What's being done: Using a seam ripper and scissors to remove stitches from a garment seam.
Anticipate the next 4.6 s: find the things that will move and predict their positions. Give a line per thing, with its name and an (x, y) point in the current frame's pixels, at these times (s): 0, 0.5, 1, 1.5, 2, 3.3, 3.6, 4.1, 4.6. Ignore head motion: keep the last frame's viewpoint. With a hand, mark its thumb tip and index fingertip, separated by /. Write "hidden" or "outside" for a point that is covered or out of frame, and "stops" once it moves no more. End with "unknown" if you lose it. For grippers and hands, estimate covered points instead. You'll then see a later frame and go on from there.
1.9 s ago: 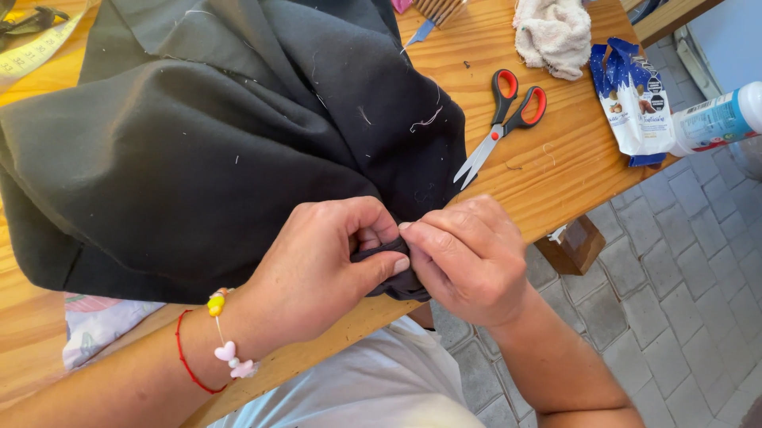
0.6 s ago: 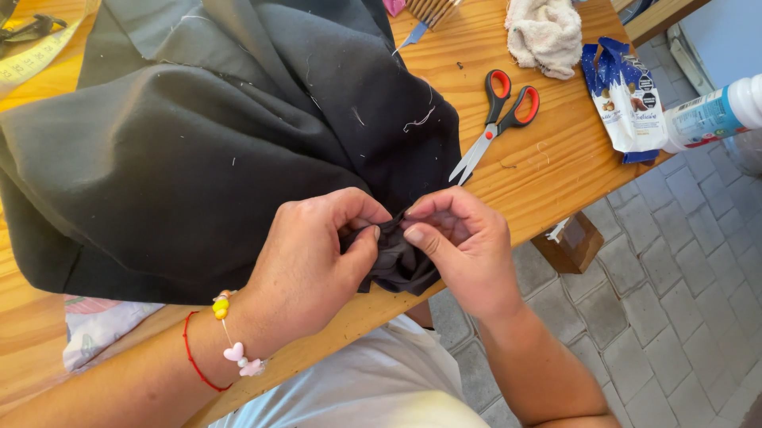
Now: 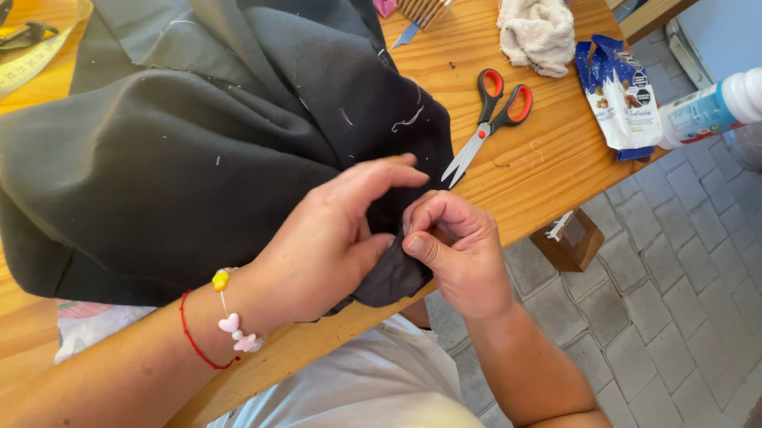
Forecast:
left hand: (376, 246)/(420, 187) (406, 235)/(408, 237) (397, 230)/(400, 236) (382, 216)/(384, 222) (377, 211)/(387, 218) (378, 222)/(375, 225) (382, 219)/(385, 227) (366, 204)/(373, 204) (382, 212)/(395, 214)
right hand: (406, 237)/(420, 240) (426, 252)/(436, 250) (410, 249)/(431, 247) (419, 227)/(434, 233) (397, 254)/(424, 220) (423, 221)/(432, 230) (410, 230)/(418, 234) (390, 254)/(405, 262) (410, 227)/(397, 187)

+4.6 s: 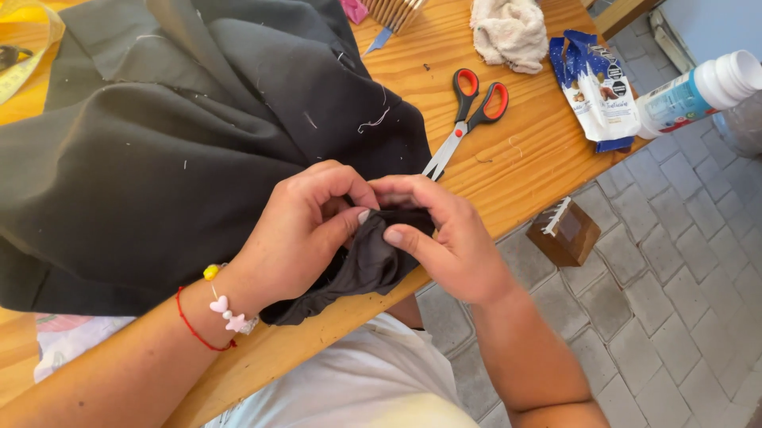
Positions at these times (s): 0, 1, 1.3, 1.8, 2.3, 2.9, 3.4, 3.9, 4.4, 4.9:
black garment: (212, 163) (216, 164) (215, 161) (212, 150) (218, 150) (217, 146) (214, 146) (216, 159) (216, 151) (218, 182)
left hand: (357, 216)/(369, 217) (352, 237)/(375, 245) (369, 221)/(404, 183) (394, 200)/(414, 197) (398, 205)/(402, 211) (392, 232)/(389, 246) (345, 245)/(371, 260) (378, 275)/(362, 253) (308, 276)/(286, 294) (131, 233)/(156, 210)
right hand: (382, 229)/(370, 191) (408, 208)/(397, 215) (409, 213)/(401, 216) (422, 199)/(416, 201) (411, 193)/(408, 200) (397, 217)/(378, 228) (381, 226)/(405, 242) (410, 200)/(408, 212) (446, 195)/(436, 210) (412, 236)/(412, 235)

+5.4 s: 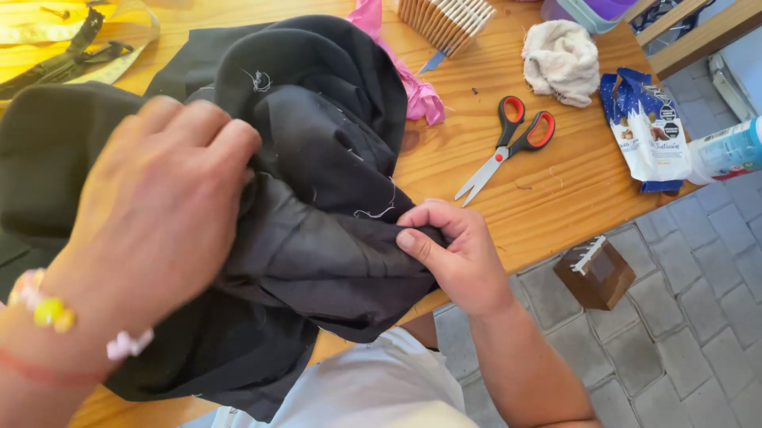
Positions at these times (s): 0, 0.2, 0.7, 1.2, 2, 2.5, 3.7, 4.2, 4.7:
black garment: (238, 208) (223, 196) (220, 201) (214, 198) (216, 191) (214, 193) (218, 191) (225, 190) (212, 194)
left hand: (240, 161)/(226, 180) (383, 277)/(374, 290) (382, 254)/(372, 242) (377, 260)/(390, 269) (375, 279)/(369, 291) (373, 275)/(362, 289) (373, 233)/(378, 217) (371, 234)/(371, 254) (380, 232)/(381, 233)
right hand: (398, 233)/(400, 238) (398, 241)/(399, 247) (398, 246)/(387, 241) (391, 257)/(381, 268) (390, 265)/(383, 277) (383, 272)/(378, 278) (415, 240)/(411, 245) (410, 239)/(404, 244) (392, 247)/(405, 247)

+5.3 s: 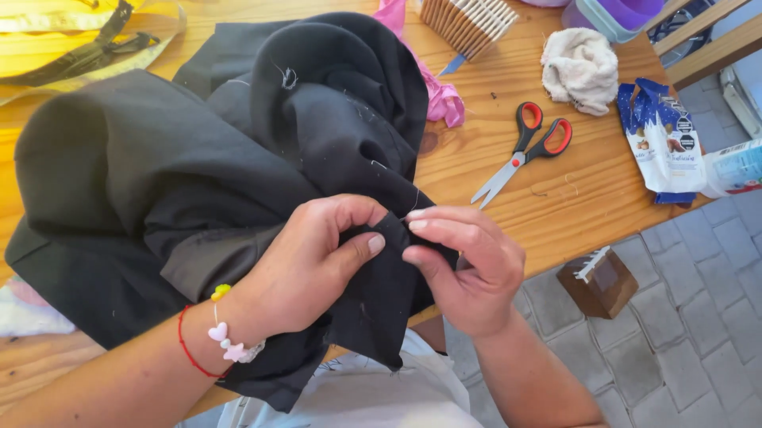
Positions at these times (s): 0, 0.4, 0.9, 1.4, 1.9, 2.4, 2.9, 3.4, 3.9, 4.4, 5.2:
left hand: (380, 238)/(386, 253) (381, 241)/(364, 262) (384, 239)/(353, 255) (389, 251)/(366, 263) (382, 261)/(385, 255) (384, 249)/(391, 252) (378, 243)/(391, 246) (400, 243)/(400, 244) (396, 238)/(391, 250) (387, 229)/(397, 231) (384, 246)/(407, 244)
right hand: (406, 249)/(418, 230) (396, 246)/(402, 239) (399, 245)/(415, 240) (397, 244)/(398, 225) (424, 223)/(416, 227) (483, 200)/(458, 236) (401, 244)/(404, 228) (453, 212)/(449, 222) (415, 253)/(399, 244) (435, 226)/(419, 235) (430, 239)/(409, 244)

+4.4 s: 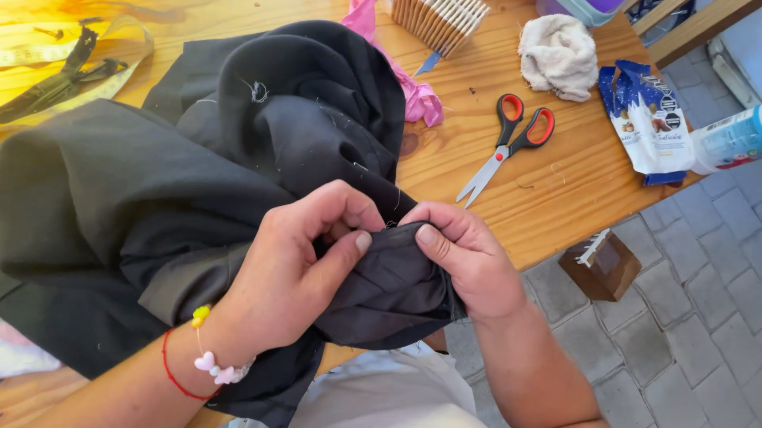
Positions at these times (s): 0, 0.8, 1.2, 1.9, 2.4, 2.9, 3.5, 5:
black garment: (220, 204) (217, 203) (216, 208) (215, 205) (216, 203) (219, 205) (215, 207) (198, 209)
left hand: (366, 237)/(376, 238) (359, 256)/(386, 251) (379, 257)/(375, 266) (348, 217)/(359, 236) (391, 237)/(401, 239) (381, 240)/(373, 274) (344, 265)/(349, 265) (139, 150)/(155, 48)
right hand: (417, 229)/(402, 239) (412, 242)/(393, 248) (402, 248)/(387, 254) (415, 242)/(399, 247) (417, 242)/(398, 248) (410, 250)/(395, 254) (436, 227)/(418, 231) (416, 202)/(421, 194)

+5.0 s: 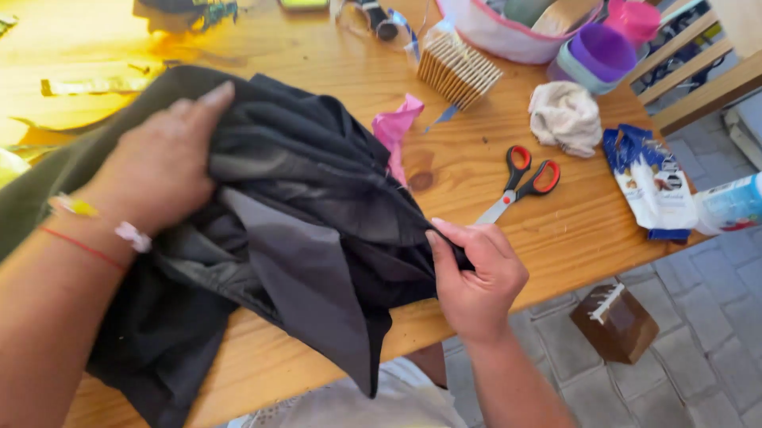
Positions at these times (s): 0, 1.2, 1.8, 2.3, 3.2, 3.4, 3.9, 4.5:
black garment: (244, 220) (252, 209) (244, 197) (266, 206) (275, 206) stops
left hand: (201, 167)/(228, 87) (384, 291)/(357, 305) (365, 281)/(378, 290) (369, 276)/(392, 268) (395, 280)/(406, 282) (397, 287)/(406, 287) stops
right hand: (433, 231)/(438, 224) (378, 314)/(380, 310) (398, 214)/(414, 208) (397, 196)/(425, 214) (419, 289)/(413, 279) (413, 289)/(410, 281) (415, 292)/(421, 288) (419, 285)/(412, 280)

